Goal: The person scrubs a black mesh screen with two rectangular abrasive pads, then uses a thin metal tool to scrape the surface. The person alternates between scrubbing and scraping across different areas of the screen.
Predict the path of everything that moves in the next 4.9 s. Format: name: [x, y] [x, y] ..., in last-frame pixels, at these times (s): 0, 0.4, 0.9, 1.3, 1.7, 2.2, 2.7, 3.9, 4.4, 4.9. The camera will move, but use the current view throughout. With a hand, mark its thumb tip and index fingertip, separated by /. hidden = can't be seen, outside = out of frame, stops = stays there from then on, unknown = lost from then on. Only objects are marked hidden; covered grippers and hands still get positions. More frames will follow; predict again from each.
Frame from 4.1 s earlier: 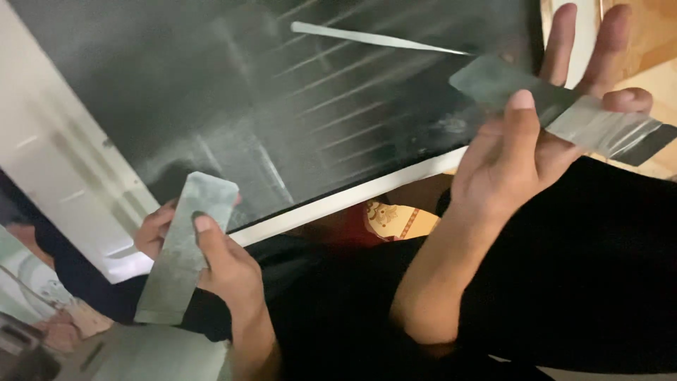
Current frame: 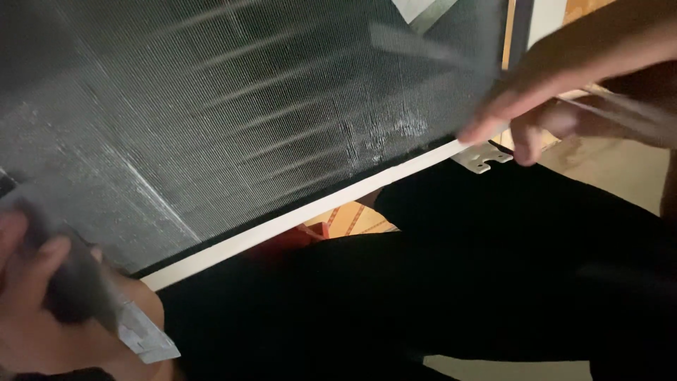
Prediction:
flat gray metal plate: [90, 280] [94, 277] [86, 281] [84, 284] [85, 283] [84, 282] [86, 278] [90, 266] [93, 266] [98, 263]
long metal tweezers: [603, 106] [552, 84] [464, 47] [451, 47] [452, 51] [448, 53] [446, 55] [431, 57] [428, 54] [436, 40]
left hand: [78, 240]/[50, 246] [93, 247]/[69, 242] [81, 238]/[59, 255] [80, 245]/[50, 253] [80, 244]/[53, 254] [83, 242]/[43, 250] [82, 240]/[47, 248] [90, 229]/[59, 236] [92, 225]/[58, 234] [96, 228]/[74, 231]
right hand: [493, 122]/[474, 150] [536, 73]/[544, 69] [479, 36]/[463, 33] [456, 50]/[440, 42] [451, 53]/[442, 53] [452, 53]/[440, 50] [454, 50]/[438, 52] [433, 64]/[421, 62] [435, 53]/[417, 53] [422, 34]/[400, 26]

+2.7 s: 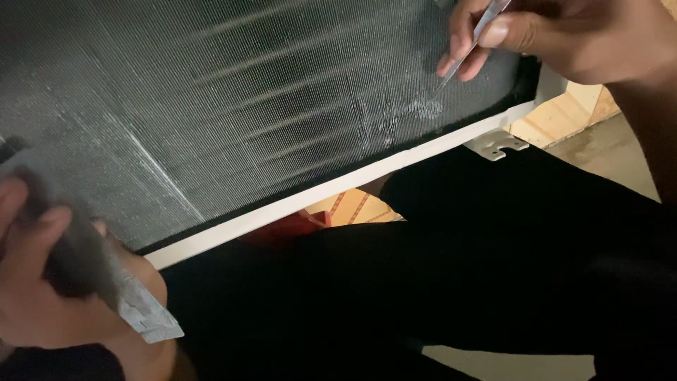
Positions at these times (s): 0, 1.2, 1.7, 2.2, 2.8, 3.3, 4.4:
flat gray metal plate: [89, 249] [93, 237] [97, 237] [102, 235] [99, 240] [95, 245] [102, 244]
long metal tweezers: [477, 37] [464, 37] [458, 34] [462, 25] [466, 36] [462, 42] [469, 37]
left hand: [87, 209]/[50, 214] [94, 199]/[63, 202] [97, 195]/[61, 200] [101, 198]/[77, 200] [100, 197]/[74, 208] [90, 203]/[70, 210] [102, 199]/[77, 211]
right hand: [487, 31]/[469, 33] [465, 44]/[452, 42] [466, 33]/[447, 33] [447, 18]/[427, 7] [485, 24]/[470, 49] [473, 30]/[452, 55] [476, 36]/[458, 52]

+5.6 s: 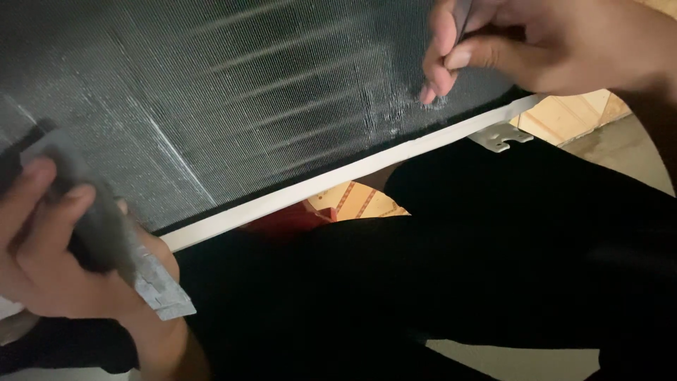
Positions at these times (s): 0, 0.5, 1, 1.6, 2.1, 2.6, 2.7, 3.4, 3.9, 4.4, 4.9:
long metal tweezers: [459, 25] [461, 28] [458, 15] outside outside outside outside outside outside [508, 22] [517, 52]
left hand: [111, 188]/[86, 192] [106, 183]/[85, 189] [113, 185]/[89, 194] [136, 211]/[103, 189] [123, 201]/[106, 186] [123, 205]/[105, 191] [115, 201]/[105, 188] [120, 194]/[106, 187] [123, 204]/[106, 187] [117, 197]/[106, 186] [125, 208]/[106, 185]
right hand: [453, 60]/[445, 61] [455, 71]/[448, 66] [459, 68]/[451, 66] [433, 70]/[429, 62] [437, 48]/[437, 28] [432, 30]/[433, 7] [432, 31]/[435, 3] [428, 17]/outside [434, 44]/[440, 19] [447, 65]/[456, 57] [460, 73]/[456, 66]

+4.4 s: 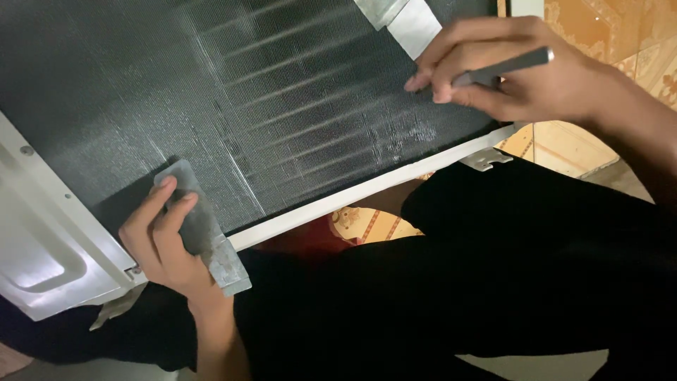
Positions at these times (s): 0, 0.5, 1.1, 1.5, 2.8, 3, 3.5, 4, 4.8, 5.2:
flat gray metal plate: [203, 228] [203, 226] [202, 228] [200, 226] [198, 228] [198, 228] [198, 228] [196, 228] [196, 229] [170, 265]
long metal tweezers: [489, 73] [496, 95] [542, 54] [448, 66] [441, 70] [441, 70] [441, 70] [441, 92] [415, 96] [447, 106]
left hand: [204, 203]/[197, 195] [210, 210]/[197, 195] [203, 205]/[197, 196] [201, 206]/[194, 194] [201, 216]/[193, 195] [209, 224]/[194, 196] [199, 209]/[192, 194] [201, 218]/[191, 194] [204, 222]/[190, 196] [174, 255]/[134, 215]
right hand: [445, 104]/[450, 99] [455, 110]/[449, 106] [476, 103]/[481, 84] [417, 115]/[415, 96] [409, 123]/[405, 105] [406, 125]/[404, 107] [405, 126]/[404, 108] [403, 140]/[398, 127] [399, 141]/[389, 134] [406, 146]/[399, 138]

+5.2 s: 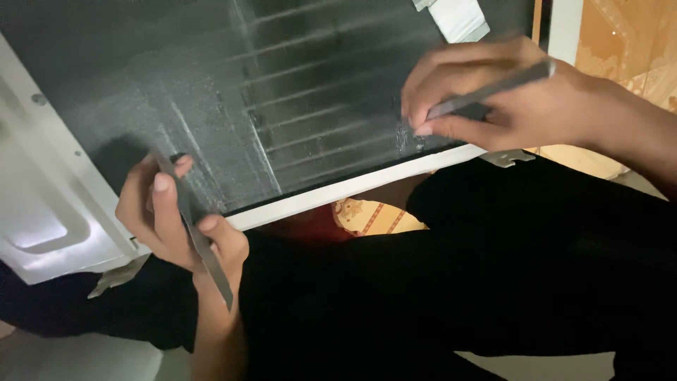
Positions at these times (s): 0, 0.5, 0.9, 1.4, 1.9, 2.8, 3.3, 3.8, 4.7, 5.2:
flat gray metal plate: [194, 230] [179, 271] [186, 295] [124, 281] [191, 113] [180, 143] [190, 139] [208, 135] [196, 135] [195, 140]
long metal tweezers: [478, 95] [463, 146] [575, 349] [475, 282] [362, 83] [386, 92] [384, 91] [355, 97] [339, 96] [339, 90]
left hand: [198, 220]/[165, 173] [178, 246]/[138, 194] [212, 274]/[176, 240] [165, 283]/[143, 242] [214, 127]/[172, 102] [202, 142]/[182, 115] [215, 139]/[192, 113] [235, 134]/[205, 109] [252, 156]/[192, 103] [249, 156]/[196, 110]
right hand: [432, 134]/[428, 124] [429, 187]/[420, 172] [482, 344]/[500, 355] [381, 304]/[410, 299] [316, 103]/[353, 84] [356, 97]/[355, 89] [354, 95]/[351, 85] [317, 110]/[326, 99] [308, 112]/[319, 108] [312, 110]/[322, 106]

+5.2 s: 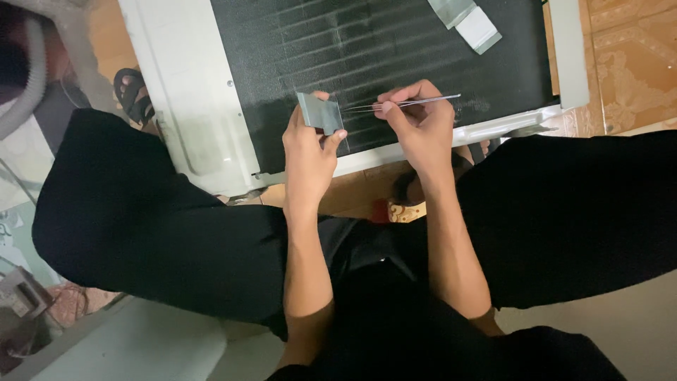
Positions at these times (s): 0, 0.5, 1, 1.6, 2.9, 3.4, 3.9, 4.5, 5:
flat gray metal plate: [319, 112] [322, 112] [270, 118] [271, 118] [276, 114] [268, 119] [268, 107] [272, 103] [277, 116]
gray metal plate with taped grip: [464, 17] [464, 17] [464, 17] [464, 17] [464, 17] [438, 19] [443, 16] [448, 12] [487, 11]
long metal tweezers: [403, 104] [408, 101] [409, 97] [415, 98] [406, 81] stops
left hand: [346, 128]/[325, 94] [343, 129]/[326, 93] [298, 122]/[268, 97] [297, 122]/[268, 95] [291, 119]/[265, 90] [297, 129]/[263, 99] [296, 124]/[257, 100] [300, 125]/[267, 103] [311, 125]/[276, 99]
right hand: [387, 104]/[393, 103] [390, 99]/[396, 95] [390, 97]/[384, 88] [392, 100]/[388, 89] [396, 106]/[381, 99] [419, 83]/[414, 66] unknown

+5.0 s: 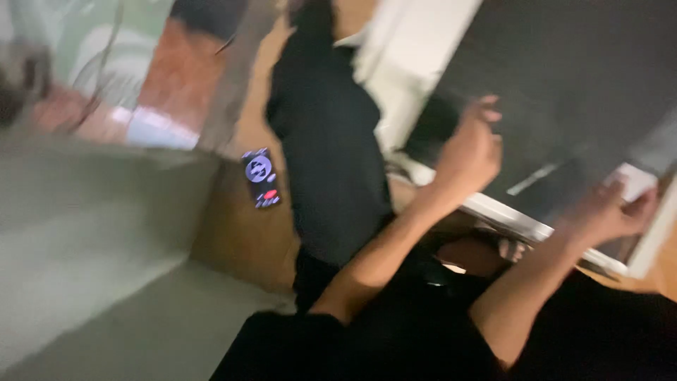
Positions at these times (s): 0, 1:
flat gray metal plate: [498, 118] [519, 154]
gray metal plate with taped grip: [639, 173] [622, 214]
left hand: [495, 143]/[493, 103] [538, 139]/[517, 155]
right hand: [626, 181]/[654, 178] outside/[651, 231]

